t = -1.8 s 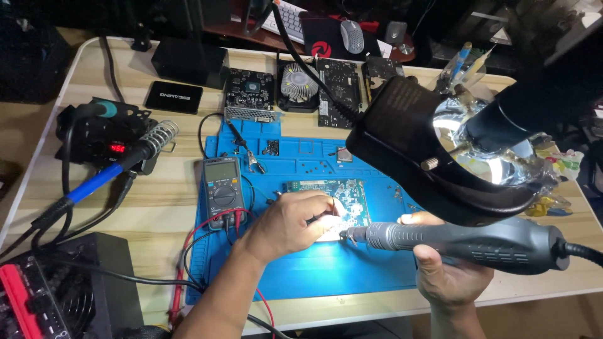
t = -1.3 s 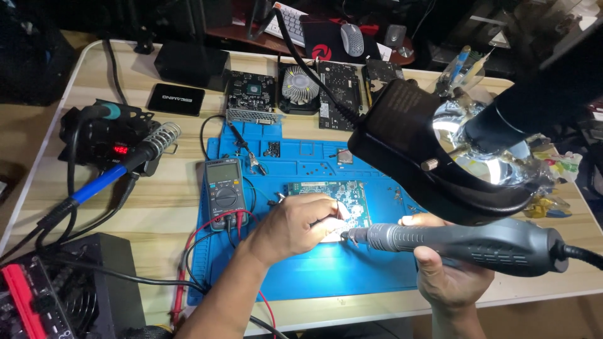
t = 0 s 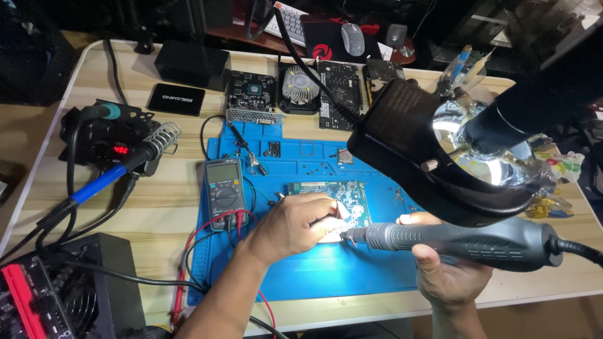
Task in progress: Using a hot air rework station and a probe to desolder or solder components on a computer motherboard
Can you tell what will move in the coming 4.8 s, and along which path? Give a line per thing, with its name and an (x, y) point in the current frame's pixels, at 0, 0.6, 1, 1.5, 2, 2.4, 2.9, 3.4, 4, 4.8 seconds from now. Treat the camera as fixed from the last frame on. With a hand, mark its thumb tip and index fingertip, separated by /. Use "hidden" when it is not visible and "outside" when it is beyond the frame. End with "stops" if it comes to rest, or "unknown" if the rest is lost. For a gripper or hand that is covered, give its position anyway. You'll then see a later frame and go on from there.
right hand: (416, 248)/(430, 225) (416, 249)/(433, 224) (415, 248)/(423, 227) (417, 248)/(428, 225) (417, 248)/(423, 227) (416, 249)/(416, 229) (415, 246)/(419, 229) (416, 247)/(417, 229) (419, 246)/(420, 227) (419, 251)/(422, 228)

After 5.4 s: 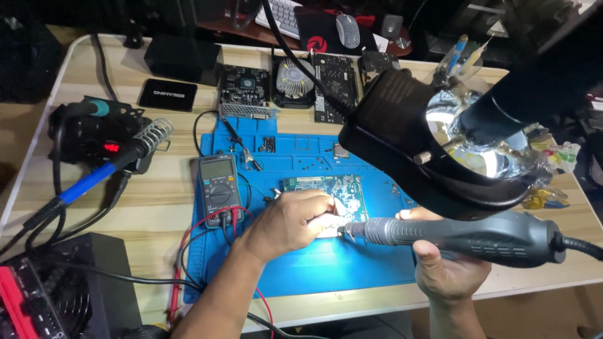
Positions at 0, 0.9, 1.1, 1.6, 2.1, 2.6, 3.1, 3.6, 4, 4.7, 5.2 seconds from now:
left hand: (329, 216)/(330, 218) (329, 217)/(333, 218) (328, 217)/(330, 219) (334, 218)/(326, 222) (339, 220)/(325, 223) (340, 221)/(327, 223) (340, 222)/(329, 223) (341, 222)/(327, 224) (341, 222)/(329, 224) (338, 218)/(320, 223) (335, 218)/(320, 223)

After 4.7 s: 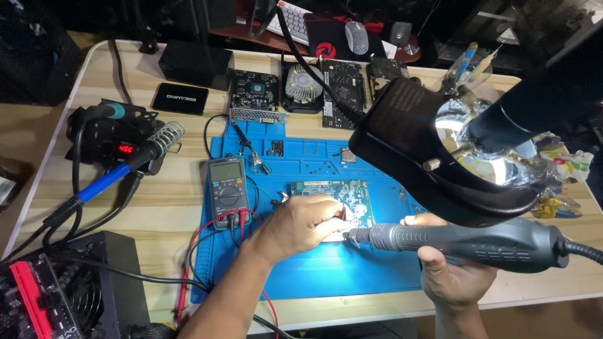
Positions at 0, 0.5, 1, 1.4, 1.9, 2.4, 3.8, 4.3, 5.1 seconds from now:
dark gray hot air gun: (465, 242) (466, 242) (466, 243) (465, 243) (464, 244) (467, 244) (483, 256) (487, 258) (494, 273)
right hand: (423, 252)/(425, 229) (423, 252)/(425, 229) (423, 254)/(424, 231) (423, 254)/(422, 231) (421, 254)/(425, 230) (424, 254)/(426, 231) (442, 266)/(469, 230) (445, 269)/(472, 233) (455, 285)/(491, 247)

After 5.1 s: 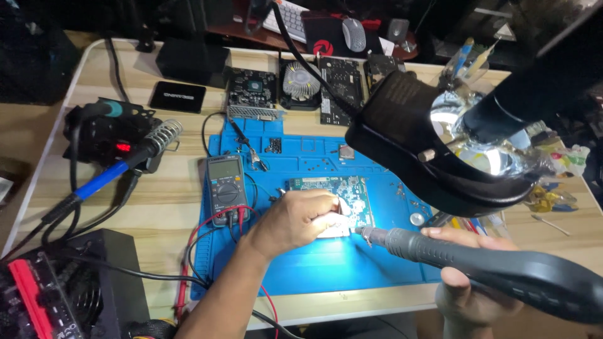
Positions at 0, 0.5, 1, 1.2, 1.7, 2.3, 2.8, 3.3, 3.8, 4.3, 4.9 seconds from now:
dark gray hot air gun: (490, 266) (494, 313) (489, 328) (490, 329) (494, 331) (484, 332) (479, 334) (475, 336) (456, 324) (429, 300) (424, 294)
thin dark metal tweezers: (338, 206) (326, 198) (318, 192) (321, 195) (319, 195) (331, 245) (325, 246) (320, 245) (328, 227) (315, 227) (314, 228)
left hand: (332, 215)/(315, 222) (321, 205)/(328, 205) (325, 202)/(330, 200) (328, 204)/(335, 203) (328, 204)/(331, 203) (338, 252)/(343, 250) (331, 254)/(335, 251) (328, 254)/(332, 248) (335, 234)/(336, 232) (331, 226)/(334, 223) (327, 225)/(329, 224)
right hand: (452, 278)/(487, 241) (527, 328)/(484, 298) (470, 326)/(474, 294) (494, 336)/(473, 295) outside/(552, 328) outside outside outside outside/(514, 338) (487, 312)/(441, 280) (453, 312)/(430, 270)

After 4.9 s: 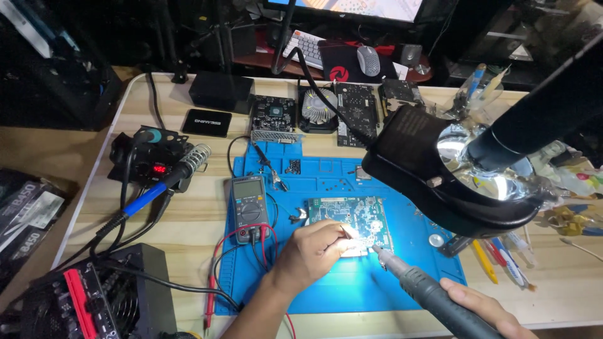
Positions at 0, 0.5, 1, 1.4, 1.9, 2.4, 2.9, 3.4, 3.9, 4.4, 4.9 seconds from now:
dark gray hot air gun: (446, 312) (448, 313) (463, 325) outside outside outside outside outside outside outside outside
thin dark metal tweezers: (334, 243) (331, 236) (325, 229) (324, 226) (324, 225) (338, 236) (340, 237) (340, 237) (338, 236) (338, 239) (338, 244)
left hand: (346, 240)/(348, 239) (345, 236)/(346, 234) (335, 232)/(338, 230) (332, 232)/(336, 229) (335, 231)/(333, 229) (349, 240)/(349, 234) (352, 242)/(352, 235) (351, 241)/(351, 236) (350, 242)/(350, 235) (350, 244)/(351, 238) (348, 250)/(351, 245)
right hand: (476, 331)/(451, 288) outside/(457, 292) outside/(507, 330) outside outside outside outside/(514, 337) outside/(512, 337) outside/(511, 338) outside outside

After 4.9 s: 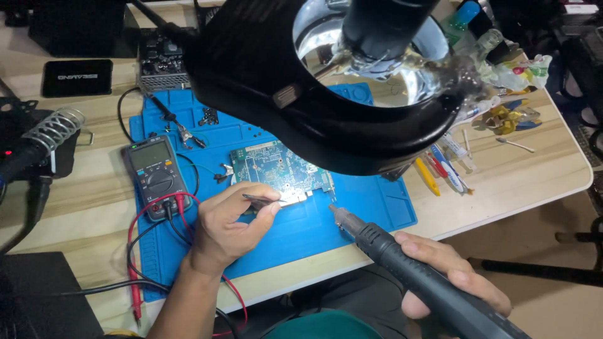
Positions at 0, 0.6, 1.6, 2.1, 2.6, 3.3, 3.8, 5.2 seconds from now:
dark gray hot air gun: (421, 281) (431, 277) (427, 262) (429, 263) (427, 262) (430, 258) (429, 259) (444, 277)
green circuit board: (281, 172) (281, 172) (281, 172) (282, 175) (283, 174) (288, 179) (293, 179) (287, 168)
thin dark metal tweezers: (262, 200) (251, 189) hidden hidden hidden hidden hidden hidden
left hand: (275, 203)/(278, 196) (261, 198)/(261, 193) (230, 185)/(201, 159) (273, 226)/(242, 142) (269, 222)/(243, 139) (274, 222)/(237, 143) (279, 224)/(244, 145) (264, 192)/(256, 167)
right hand: (407, 309)/(454, 270) (418, 314)/(469, 270) (428, 300)/(457, 254) (422, 304)/(446, 251) (418, 300)/(442, 247) (437, 299)/(456, 249) (430, 298)/(453, 248) (428, 316)/(471, 264)

